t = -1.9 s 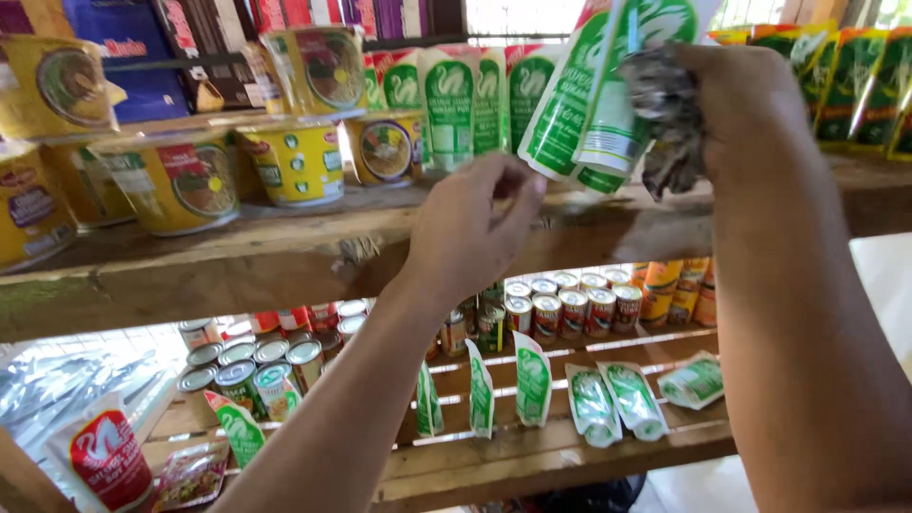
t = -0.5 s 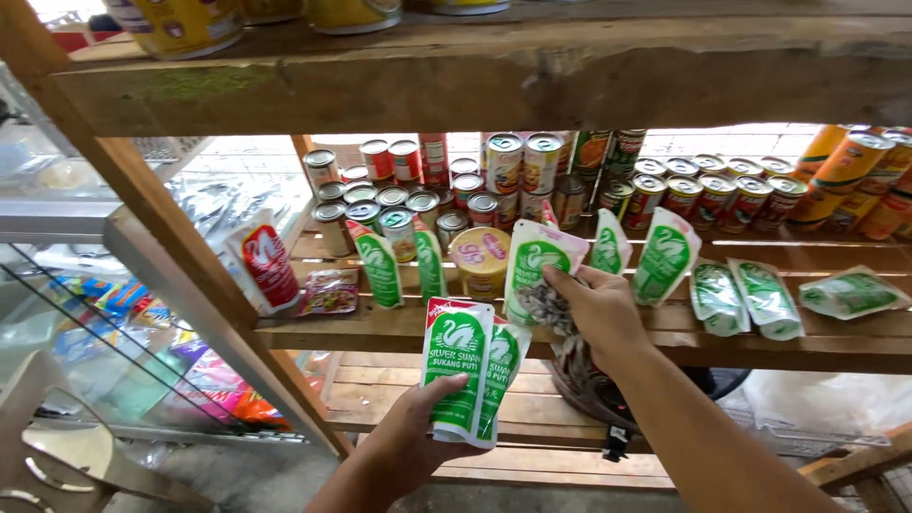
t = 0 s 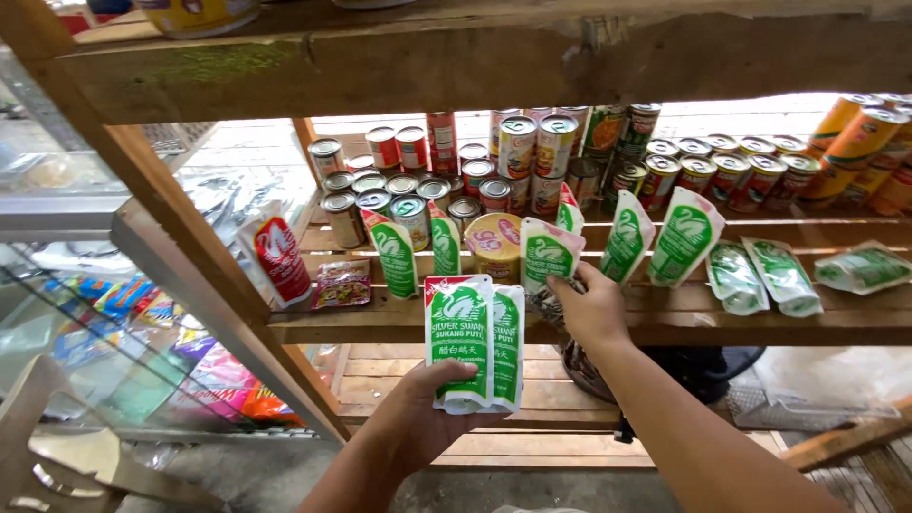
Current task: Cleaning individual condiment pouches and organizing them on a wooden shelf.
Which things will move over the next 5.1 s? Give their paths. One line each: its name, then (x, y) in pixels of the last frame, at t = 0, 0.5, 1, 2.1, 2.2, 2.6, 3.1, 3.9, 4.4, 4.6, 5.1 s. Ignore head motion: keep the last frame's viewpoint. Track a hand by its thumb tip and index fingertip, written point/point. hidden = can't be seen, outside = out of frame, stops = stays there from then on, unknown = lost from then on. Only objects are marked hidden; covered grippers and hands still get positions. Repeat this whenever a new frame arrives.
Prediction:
gray patterned cleaning rag: (556, 311) (615, 381) (639, 302) (590, 183) (568, 214) (534, 261) (617, 275) (494, 240) (564, 226) (541, 289) (583, 268)
green and white vinegar pouch: (459, 342) (516, 341) (539, 319) (614, 295) (596, 296) (562, 287) (571, 268) (513, 211) (548, 288) (511, 289) (549, 292)
green and white vinegar pouch: (506, 346) (565, 350) (632, 254) (623, 247) stops
green and white vinegar pouch: (549, 259) (568, 249) stops
left hand: (467, 369)/(491, 356) (514, 387)/(533, 357) (543, 357)/(566, 337) (620, 348)/(618, 271) (609, 341)/(605, 264) (576, 356)/(577, 269) (558, 316)/(566, 239) (459, 208)/(520, 195) (500, 241)/(541, 232) (482, 249)/(524, 235) (491, 247)/(549, 240)
right hand: (552, 277)/(560, 269) (592, 318)/(564, 325) (654, 259)/(649, 273) (602, 198)/(586, 173) (587, 224)/(568, 200) (548, 264)/(520, 240) (625, 179)/(576, 217) (526, 268)/(482, 227) (537, 205)/(519, 187) (518, 281)/(494, 263) (544, 217)/(527, 205)

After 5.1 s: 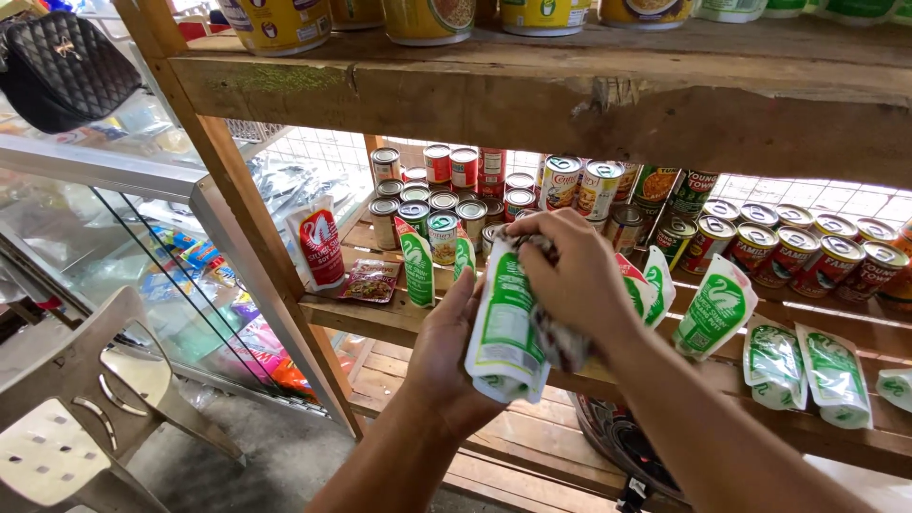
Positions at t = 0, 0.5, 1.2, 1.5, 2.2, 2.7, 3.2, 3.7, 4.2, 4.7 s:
gray patterned cleaning rag: (553, 306) (512, 378) (540, 369) (541, 419) (635, 486) (712, 478) (705, 381) (740, 384) (772, 392) (757, 397)
green and white vinegar pouch: (509, 321) (484, 342) (518, 325) (528, 376) (637, 379) (729, 385) (734, 328) (738, 328) (778, 320) (778, 320)
green and white vinegar pouch: (574, 287) (574, 287) (574, 287) (574, 287) (574, 287) (574, 287) (586, 294) (588, 312) (601, 324) (711, 359)
left hand: (463, 268)/(518, 272) (446, 273)/(505, 274) (527, 316)/(528, 288) (516, 309)/(514, 322) (577, 295)/(594, 322) (676, 315)/(668, 328) (592, 286)/(558, 237) (591, 290)/(588, 287) (601, 276)/(593, 275) (729, 285)/(699, 302)
right hand: (524, 251)/(511, 237) (476, 299)/(464, 295) (542, 267)/(515, 279) (527, 322)/(520, 320) (595, 433)/(585, 424) (683, 409)/(673, 400) (693, 339)/(721, 346) (711, 370)/(743, 373) (793, 373)/(796, 370) (750, 355)/(733, 339)

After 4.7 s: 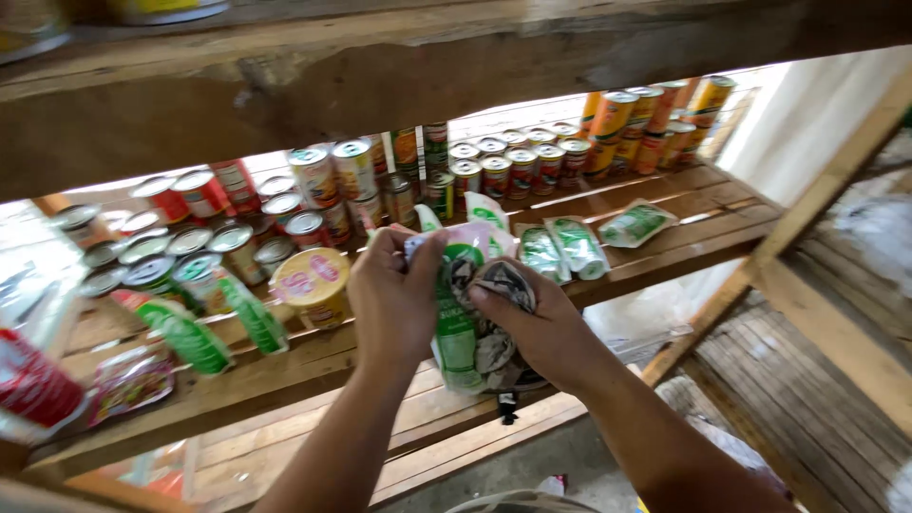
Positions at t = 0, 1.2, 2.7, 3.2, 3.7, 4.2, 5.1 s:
gray patterned cleaning rag: (499, 321) (562, 191) (539, 239) (567, 227) (597, 213) (526, 241) (566, 219)
green and white vinegar pouch: (459, 306) (540, 294) (582, 271) (572, 263) (547, 280) (544, 265) (552, 288)
left hand: (442, 237)/(430, 261) (517, 253)/(548, 261) (558, 239)/(558, 217) (543, 265)/(550, 238) (544, 283)/(548, 228) (492, 250)/(529, 256) (519, 249)/(555, 244)
right hand: (479, 290)/(468, 280) (547, 210)/(545, 198) (616, 223)/(578, 228) (600, 233)/(584, 241) (603, 220)/(608, 205) (518, 267)/(498, 236) (572, 229)/(562, 207)

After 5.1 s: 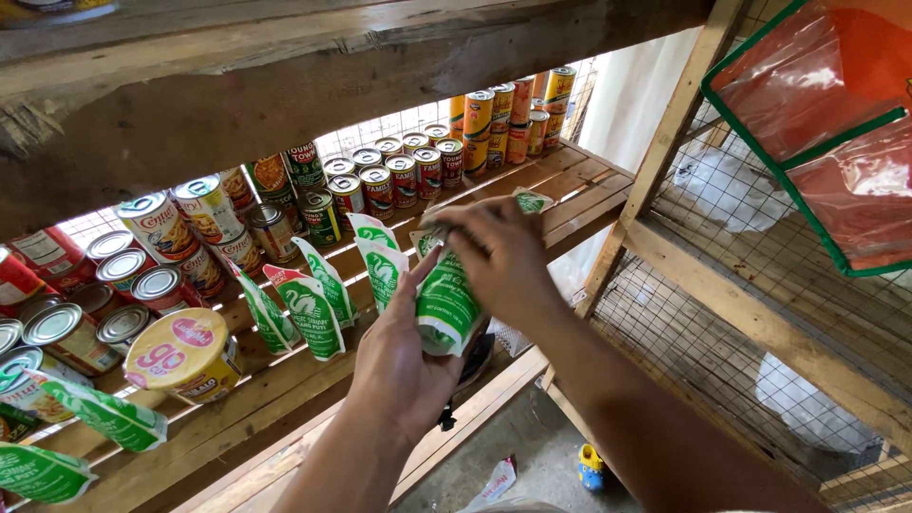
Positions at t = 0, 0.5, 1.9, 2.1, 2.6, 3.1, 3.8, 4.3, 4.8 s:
gray patterned cleaning rag: (445, 231) (476, 221) (492, 207) (376, 300) (443, 239) (452, 239) (333, 345) (309, 343) (411, 352)
green and white vinegar pouch: (450, 296) (476, 292) (461, 296) (434, 268) (425, 309) (426, 307) (363, 315) (346, 321) (358, 322)
left hand: (400, 273)/(438, 260) (411, 271)/(459, 255) (439, 317)/(459, 254) (390, 300)/(416, 274) (394, 324)/(429, 267) (378, 325)/(425, 259) (314, 347)/(338, 313) (300, 349)/(340, 296) (283, 363)/(348, 271)
right hand: (453, 240)/(439, 220) (486, 226)/(487, 223) (491, 216)/(490, 200) (389, 303)/(374, 288) (434, 256)/(432, 235) (433, 261)/(438, 247) (328, 359)/(326, 333) (303, 359)/(299, 337) (438, 229)/(394, 251)

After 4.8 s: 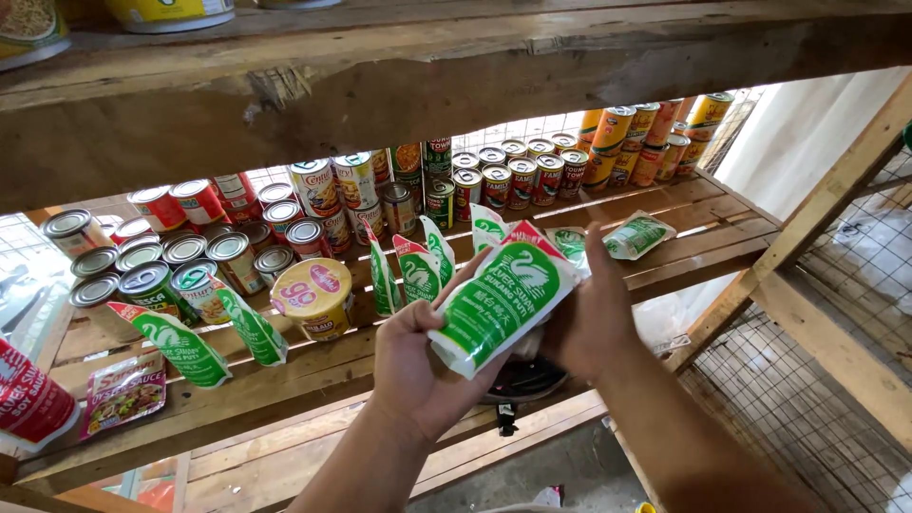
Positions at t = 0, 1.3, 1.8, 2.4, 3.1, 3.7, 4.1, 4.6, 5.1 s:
gray patterned cleaning rag: (530, 342) (479, 234) (395, 312) (386, 275) (460, 422) (713, 260) (625, 234) (637, 259) (627, 236)
green and white vinegar pouch: (502, 299) (473, 325) (450, 290) (394, 338) (446, 324) (617, 276) (659, 285) (658, 267) (647, 266)
left hand: (436, 321)/(497, 253) (448, 281)/(480, 275) (411, 278)/(447, 262) (386, 279)/(429, 279) (397, 273)/(435, 255) (596, 272)/(617, 245) (594, 220)/(650, 230) (592, 218)/(652, 230) (589, 213)/(627, 212)
right hand: (580, 231)/(530, 245) (469, 258)/(448, 240) (433, 335)/(405, 321) (404, 313)/(388, 287) (489, 319)/(476, 302) (706, 227)/(686, 234) (634, 258)/(616, 235) (641, 273)/(621, 245) (596, 335)/(619, 212)

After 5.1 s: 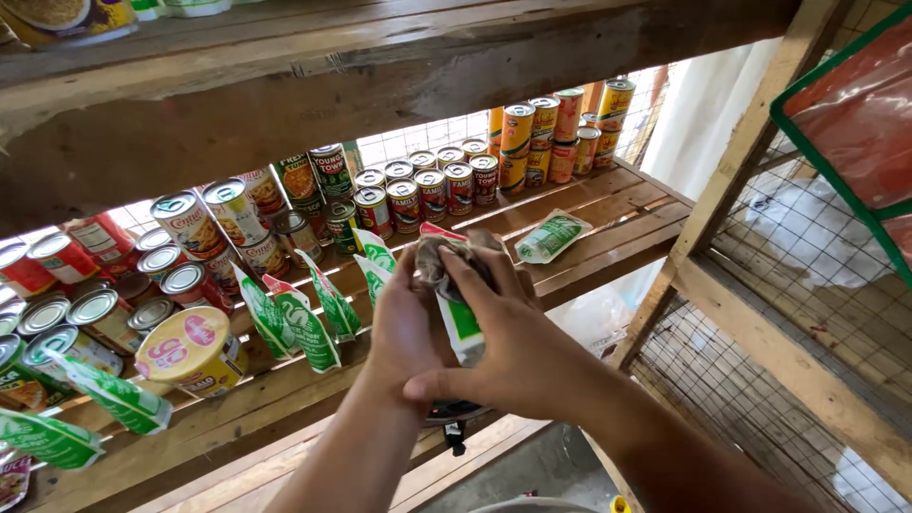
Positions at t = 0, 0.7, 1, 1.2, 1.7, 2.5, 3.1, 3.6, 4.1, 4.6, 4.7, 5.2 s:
gray patterned cleaning rag: (449, 265) (589, 369) (623, 289) (591, 269) (522, 277) (586, 272) (458, 320) (368, 385) (276, 383) (98, 367) (167, 338) outside
green and white vinegar pouch: (456, 302) (516, 280) (514, 286) (509, 290) (502, 307) (589, 224) stops
green and white vinegar pouch: (262, 313) (262, 313) (262, 313) (262, 313) (262, 313) (262, 313) (262, 313) (254, 316) (228, 362) (250, 413) (246, 420) (259, 417)
left hand: (420, 241)/(457, 236) (462, 255)/(507, 259) (479, 268)/(515, 268) (482, 278)/(512, 272) (477, 283)/(523, 284) (472, 289)/(478, 314) (351, 352)/(363, 364) (230, 333)/(210, 341) (86, 351)/(116, 362) (14, 409)/(64, 389) outside/(52, 397) (17, 398)/(70, 404)
right hand: (420, 382)/(443, 239) (589, 258)/(562, 272) (602, 241)/(607, 261) (586, 243)/(580, 244) (523, 277)/(513, 264) (611, 221)/(592, 230) (454, 275)/(445, 275) (357, 348)/(354, 350) (279, 354)/(269, 347) (133, 395)/(98, 352) (166, 354)/(156, 325) (103, 467)/(123, 438)

